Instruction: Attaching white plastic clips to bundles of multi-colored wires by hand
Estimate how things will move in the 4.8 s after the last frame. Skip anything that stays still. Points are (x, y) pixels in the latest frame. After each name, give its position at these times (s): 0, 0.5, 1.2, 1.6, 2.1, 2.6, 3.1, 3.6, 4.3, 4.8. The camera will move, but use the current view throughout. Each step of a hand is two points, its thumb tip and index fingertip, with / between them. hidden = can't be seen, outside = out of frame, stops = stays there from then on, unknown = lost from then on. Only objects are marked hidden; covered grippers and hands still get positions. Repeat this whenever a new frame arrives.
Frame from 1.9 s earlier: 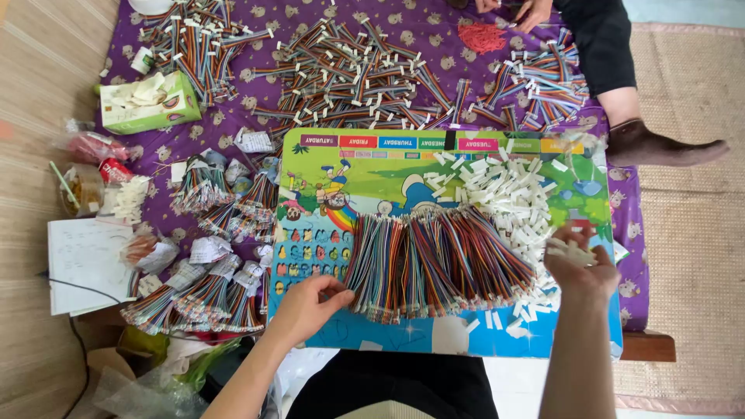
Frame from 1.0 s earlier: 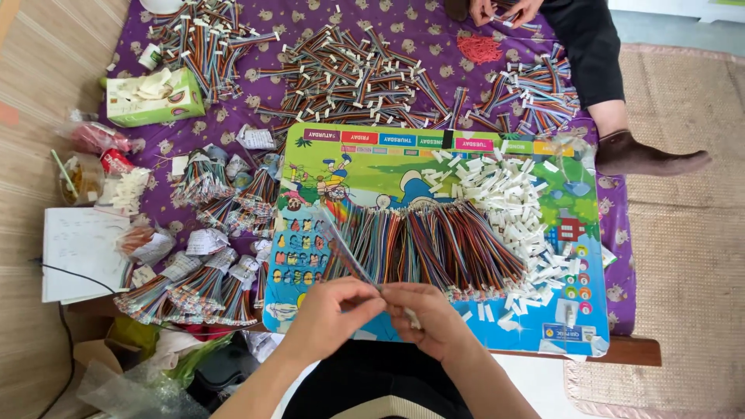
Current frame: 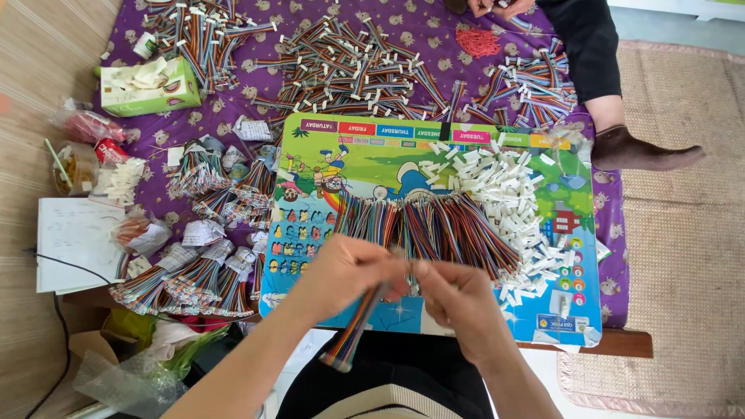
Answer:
multi-colored ribbon wire: (362, 315) (366, 333) (358, 332) (353, 331) (347, 329) (347, 306) (344, 297) (340, 291) (335, 302) (336, 307)
handful of white plastic clips: (427, 311) (440, 310) (433, 315) (429, 316) (425, 315) (422, 295) (417, 287) (425, 286) (439, 300) (449, 313)
white plastic clip: hidden hidden hidden hidden hidden hidden hidden hidden (397, 283) (410, 297)
left hand: (414, 267)/(408, 286) (408, 292)/(415, 306) (398, 295)/(405, 305) (397, 294)/(408, 304) (398, 287)/(404, 303) (388, 284)/(397, 293) (383, 272)/(393, 279) (382, 273)/(387, 284) (396, 298)/(396, 312) (389, 300)/(391, 312)
right hand: (419, 267)/(400, 277) (410, 262)/(433, 299) (409, 269)/(421, 302) (403, 268)/(420, 304) (401, 270)/(397, 291) (407, 270)/(394, 249) (393, 275)/(389, 262) (414, 280)/(407, 264) (407, 290)/(398, 286) (417, 298)/(406, 289)

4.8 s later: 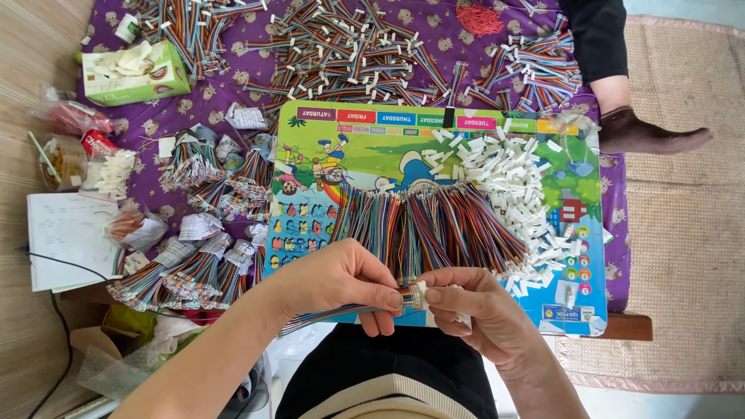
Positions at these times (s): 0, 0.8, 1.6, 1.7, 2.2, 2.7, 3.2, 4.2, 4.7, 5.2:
multi-colored ribbon wire: (346, 308) (341, 308) (336, 309) (336, 311) (336, 309) (338, 301) (341, 294) (299, 212) stops
handful of white plastic clips: (461, 312) (456, 307) (449, 299) (447, 300) (441, 296) (443, 292) (444, 290) (424, 300) (418, 316) (429, 312)
white plastic clip: (420, 296) (409, 298) (405, 300) (403, 302) (400, 298) (401, 289) (404, 282) (329, 182) stops
left hand: (402, 303)/(403, 314) (395, 307)/(387, 317) (391, 309)/(381, 320) (387, 312)/(378, 324) (389, 303)/(378, 316) (391, 296)/(377, 317) (393, 290)/(376, 311) (348, 248)/(338, 256) (390, 268)/(387, 244) (401, 277)/(399, 300)
right hand: (429, 296)/(416, 287) (416, 299)/(407, 288) (411, 303)/(405, 294) (408, 306)/(406, 296) (403, 302)/(401, 296) (401, 294)/(396, 292) (407, 289)/(405, 282) (402, 263)/(387, 261) (384, 279)/(381, 293) (391, 297)/(392, 309)

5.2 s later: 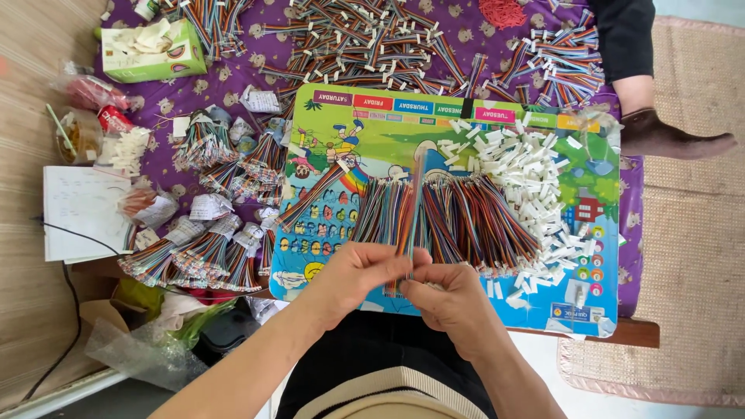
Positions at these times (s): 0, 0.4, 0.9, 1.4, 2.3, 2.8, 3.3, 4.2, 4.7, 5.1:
multi-colored ribbon wire: (410, 221) (390, 261) (384, 309) (373, 306) (361, 316) (360, 312) (364, 305) (357, 296) (359, 309) (354, 303)
handful of white plastic clips: (439, 300) (449, 296) (465, 292) (459, 283) (447, 292) (443, 300) (441, 298) (438, 287) (435, 294) (438, 309)
left hand: (412, 262)/(409, 285) (389, 198)/(405, 201) (428, 269)/(425, 287) (419, 268)/(424, 273) (414, 273)/(421, 282) (410, 271)/(415, 282) (409, 266)/(413, 281) (406, 260)/(409, 274) (412, 288)/(411, 303) (409, 282)/(410, 295)
right hand: (400, 283)/(400, 295) (400, 318)/(419, 341) (437, 240)/(453, 285) (442, 230)/(422, 258) (422, 242)/(421, 265) (429, 241)/(435, 285) (426, 244)/(431, 287) (449, 258)/(402, 234) (430, 254)/(416, 251) (416, 283)/(404, 269)

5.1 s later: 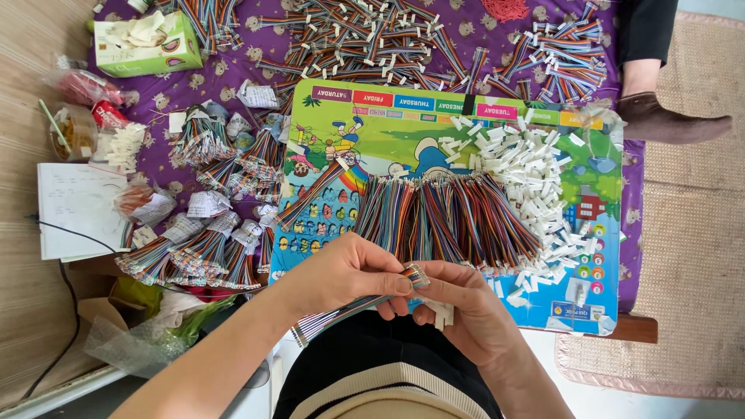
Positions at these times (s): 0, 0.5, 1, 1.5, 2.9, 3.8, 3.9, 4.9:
multi-colored ribbon wire: (355, 306) (342, 311) (336, 314) (337, 308) (337, 294) (306, 193) stops
handful of white plastic clips: (440, 311) (459, 317) (462, 322) (460, 318) (445, 300) (456, 283) (464, 283) (443, 303)
white plastic clip: hidden (421, 296) (416, 305) (415, 301) (403, 286) (340, 167) (347, 170) (349, 170)
left hand: (411, 287)/(412, 299) (405, 307)/(397, 321) (399, 315)/(386, 324) (398, 313)/(383, 320) (391, 297)/(373, 319) (339, 178)/(339, 187) (343, 181)/(343, 180) (382, 251)/(365, 272)
right hand: (418, 285)/(405, 271) (429, 296)/(421, 280) (424, 305)/(415, 292) (419, 304)/(411, 292) (402, 295)/(402, 294) (450, 238)/(431, 246) (461, 236)/(438, 248) (422, 260)/(408, 263)

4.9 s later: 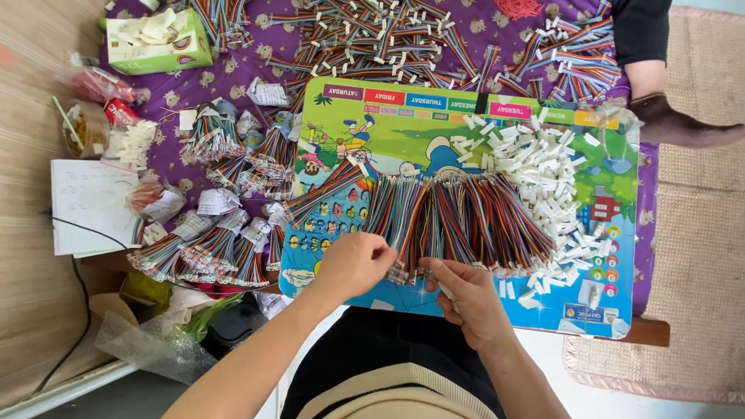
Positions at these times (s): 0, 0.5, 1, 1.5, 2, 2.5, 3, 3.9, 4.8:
multi-colored ribbon wire: hidden (422, 242) (437, 242) (415, 239) (417, 246) (412, 239) (390, 271) (398, 309) (377, 298)
handful of white plastic clips: (454, 304) (455, 329) (477, 356) hidden hidden hidden hidden (473, 306) (461, 288)
left hand: (393, 250)/(376, 272) (423, 262)/(443, 273) (406, 249)/(450, 286) (428, 289)/(402, 313) (433, 257)/(443, 263) (432, 252)/(442, 264) (423, 236)/(430, 240) (441, 281)/(417, 297) (424, 275)/(426, 289)
right hand: (434, 260)/(419, 262) (432, 298)/(410, 305) (439, 316)/(418, 328) (417, 301)/(421, 333) (418, 308)/(407, 326) (421, 298)/(424, 325) (436, 284)/(451, 327) (446, 252)/(441, 278) (448, 260)/(436, 253)

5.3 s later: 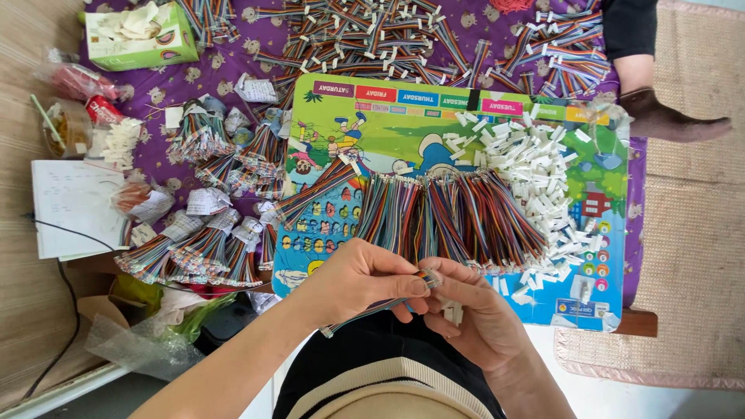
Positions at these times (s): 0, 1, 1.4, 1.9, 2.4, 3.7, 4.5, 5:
multi-colored ribbon wire: (376, 305) (355, 302) (352, 303) (352, 298) (353, 302) (352, 301) (342, 269) (325, 187)
handful of white plastic clips: (452, 308) (476, 320) (478, 323) (475, 329) (475, 331) (462, 310) hidden hidden
white plastic clip: hidden (429, 295) (429, 296) (428, 303) (427, 309) (417, 303) (408, 263) (367, 175)
left hand: (424, 287)/(432, 294) (418, 309)/(406, 320) (415, 313)/(398, 320) (412, 313)/(398, 322) (413, 319)/(400, 327) (403, 313)/(385, 335) (400, 270)/(397, 284) (394, 270)/(373, 274)
right hand: (432, 279)/(420, 272) (437, 302)/(428, 288) (436, 302)/(429, 287) (435, 306)/(429, 294) (436, 314)/(426, 302) (416, 308)/(415, 305) (418, 278)/(413, 275) (444, 260)/(426, 267)

